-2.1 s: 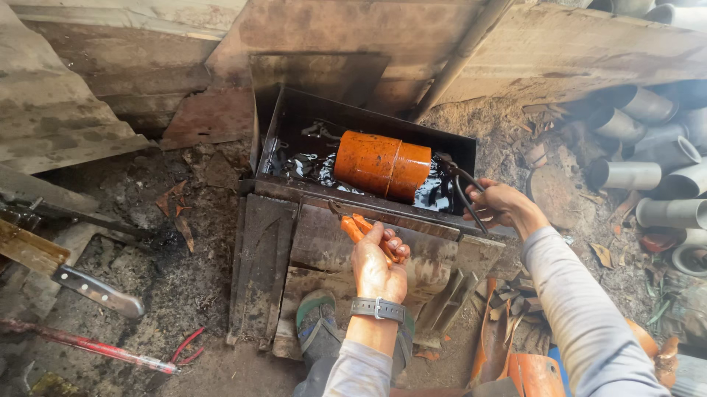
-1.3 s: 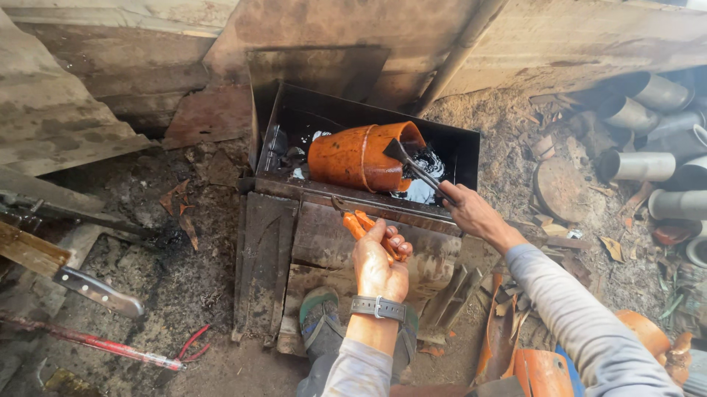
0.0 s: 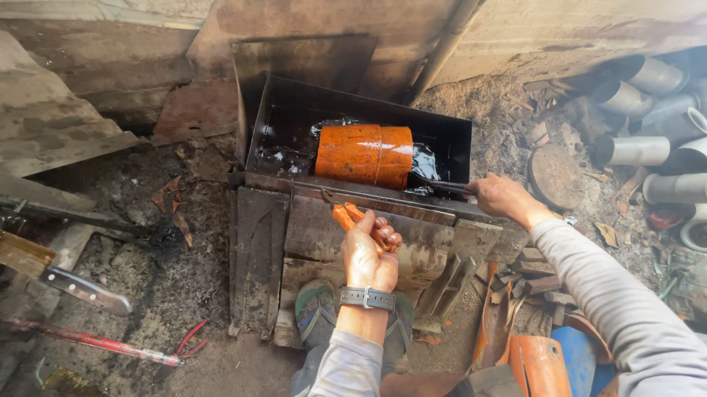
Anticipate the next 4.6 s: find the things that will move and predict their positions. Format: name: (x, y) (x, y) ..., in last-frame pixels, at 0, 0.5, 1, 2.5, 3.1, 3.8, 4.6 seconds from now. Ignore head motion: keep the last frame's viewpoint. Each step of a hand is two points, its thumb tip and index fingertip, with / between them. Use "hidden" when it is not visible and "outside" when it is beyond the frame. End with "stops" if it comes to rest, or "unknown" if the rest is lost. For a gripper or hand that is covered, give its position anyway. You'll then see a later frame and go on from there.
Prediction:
orange split plastic pipe: (363, 156) (364, 155) (362, 155) (348, 151) (347, 158) stops
orange-handled pliers: (349, 217) (346, 216) (347, 214) (345, 216) (334, 218) (334, 215) (327, 218)
black metal tongs: (442, 185) (448, 160) (431, 149) (407, 142) (373, 144) (366, 146) (369, 165)
left hand: (367, 212)/(370, 217) (365, 210)/(368, 216) (366, 209)/(368, 214) (366, 210)/(368, 216) (353, 212)/(356, 218) (353, 212)/(356, 218) (348, 211)/(350, 218)
right hand: (481, 194)/(465, 188) (462, 169)/(454, 170) (445, 167)/(437, 161) (444, 158)/(416, 135) (391, 145)/(379, 139) (386, 153)/(375, 149) (391, 172)/(385, 168)

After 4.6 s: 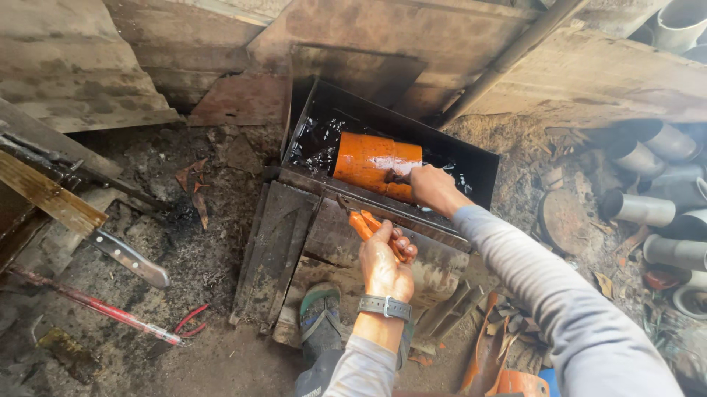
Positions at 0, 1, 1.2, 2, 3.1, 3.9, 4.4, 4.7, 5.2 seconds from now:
orange-handled pliers: (363, 224) (364, 218) (373, 212) (362, 218) (397, 219) stops
black metal tongs: (401, 178) (392, 156) (386, 157) (375, 162) (444, 170) (456, 180) (455, 181) (447, 156) (465, 193)
left hand: (385, 220)/(387, 227) (385, 217)/(386, 224) (388, 217)/(389, 225) (377, 222)/(379, 225) (415, 223)/(415, 228) stops
right hand: (422, 187)/(416, 182) (414, 162)/(394, 150) (401, 161)/(389, 155) (384, 167)/(385, 166) (457, 181)/(451, 182) (464, 184)/(462, 186) (462, 184)/(461, 187) (459, 181)/(458, 180) (509, 227)/(490, 210)

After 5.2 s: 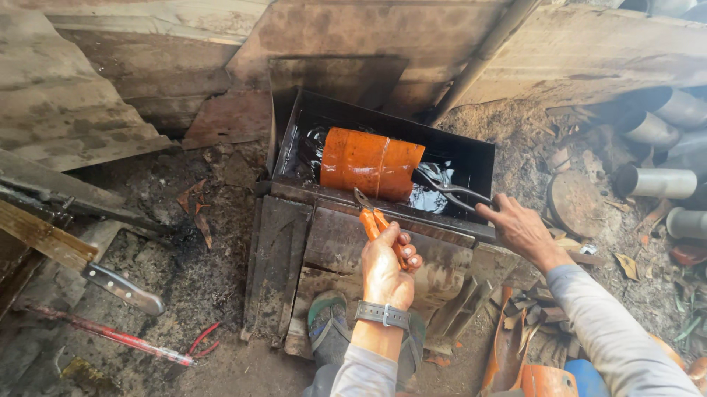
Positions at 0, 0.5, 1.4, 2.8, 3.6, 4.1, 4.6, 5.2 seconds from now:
orange split plastic pipe: (370, 164) (366, 166) (365, 167) (363, 165) (353, 166) (360, 153) (353, 165) (354, 166)
orange-handled pliers: (374, 221) (372, 221) (360, 223) (346, 224) (339, 224) (326, 211) (326, 222) (318, 225)
black metal tongs: (451, 191) (444, 188) (410, 183) (388, 173) (380, 164) (389, 148) (371, 179) (363, 180)
left hand: (392, 225)/(393, 228) (390, 224)/(391, 227) (377, 224)/(379, 228) (364, 224)/(367, 229) (357, 225)/(360, 229) (345, 221)/(349, 226) (344, 224)/(347, 228) (336, 227)/(340, 232)
right hand: (498, 221)/(477, 206) (493, 216)/(475, 203) (434, 224)/(432, 207) (411, 190)/(408, 189) (406, 177)/(376, 161) (415, 178)/(394, 158) (394, 179)/(382, 175) (380, 179)/(379, 179)

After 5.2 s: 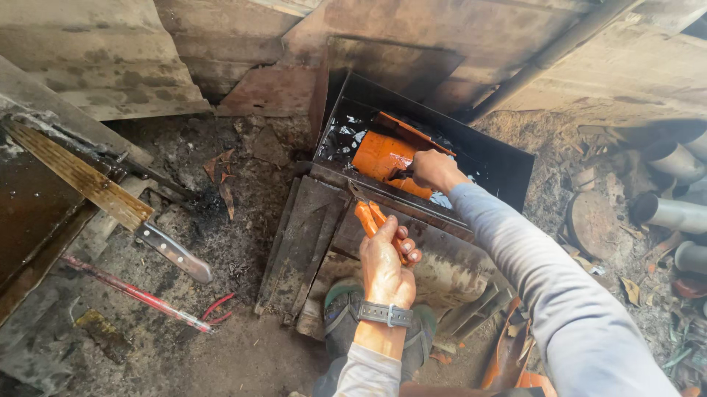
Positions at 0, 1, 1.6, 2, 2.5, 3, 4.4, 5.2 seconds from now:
orange split plastic pipe: (398, 158) (404, 156) (400, 156) (400, 156) (400, 155) (405, 154) (404, 152) (415, 151)
orange-handled pliers: (370, 214) (387, 214) (382, 213) (379, 213) (377, 213) (376, 212) (374, 213) (383, 204)
black metal tongs: (405, 173) (428, 166) (410, 166) (408, 170) hidden hidden hidden (448, 171)
left hand: (389, 219)/(391, 223) (405, 219)/(407, 223) (402, 218)/(402, 222) (399, 219)/(400, 222) (397, 219)/(398, 222) (396, 219)/(397, 223) (394, 219)/(395, 223) (401, 210)/(401, 214)
right hand: (424, 175)/(421, 175) (454, 178)/(433, 166) (429, 169)/(426, 166) (419, 173)/(420, 170) (416, 176)/(417, 174) (414, 175)/(414, 175) (410, 177)/(410, 176) (462, 193)/(454, 173)

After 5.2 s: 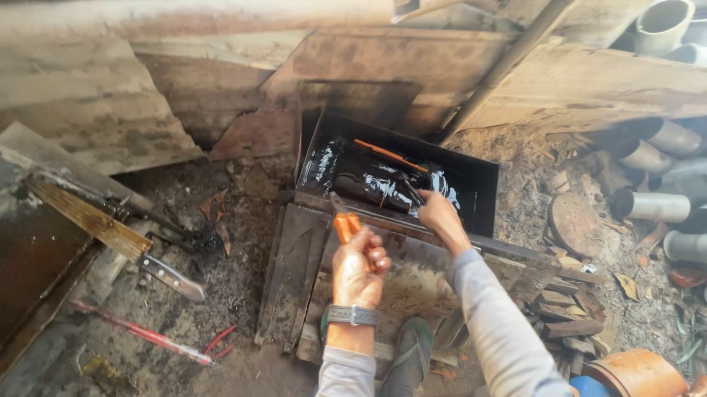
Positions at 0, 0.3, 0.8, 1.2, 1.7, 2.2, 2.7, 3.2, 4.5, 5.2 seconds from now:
black metal tongs: (412, 191) (450, 200) (447, 210) (459, 217) (461, 210) (453, 176) (446, 176) (445, 185) (440, 194) (428, 209)
right hand: (426, 210)/(418, 192) (446, 231)/(448, 221) (446, 236)/(452, 231) (457, 247)/(460, 238) (469, 237)/(467, 231) (471, 203)/(473, 196) (461, 192)/(466, 173) (470, 200)/(474, 201) (454, 201)/(463, 201) (457, 231)/(444, 223)

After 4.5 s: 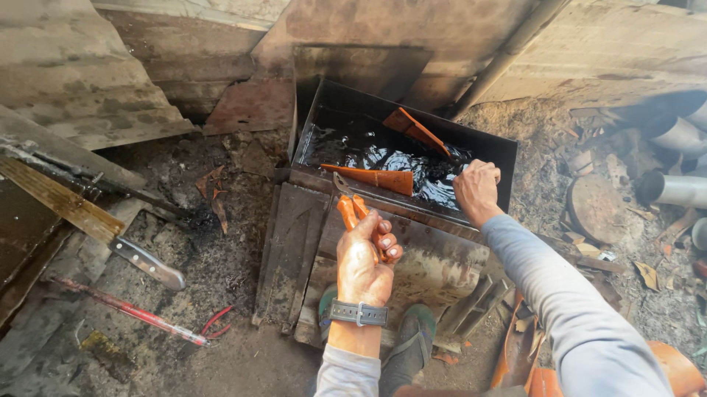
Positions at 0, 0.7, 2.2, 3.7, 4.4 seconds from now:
orange split plastic pipe: (389, 157) (392, 159) (389, 159) (400, 166) (407, 167)
orange-handled pliers: (352, 208) (343, 209) (331, 211) stops
black metal tongs: (454, 172) (440, 188) (428, 180) (488, 176) (497, 191)
left hand: (370, 212)/(373, 216) (358, 210)/(362, 216) (349, 213)/(351, 214) stops
right hand: (469, 179)/(479, 179) (470, 212)/(457, 204) (453, 200)/(451, 195) (508, 198)/(514, 197) (515, 201)/(517, 200)

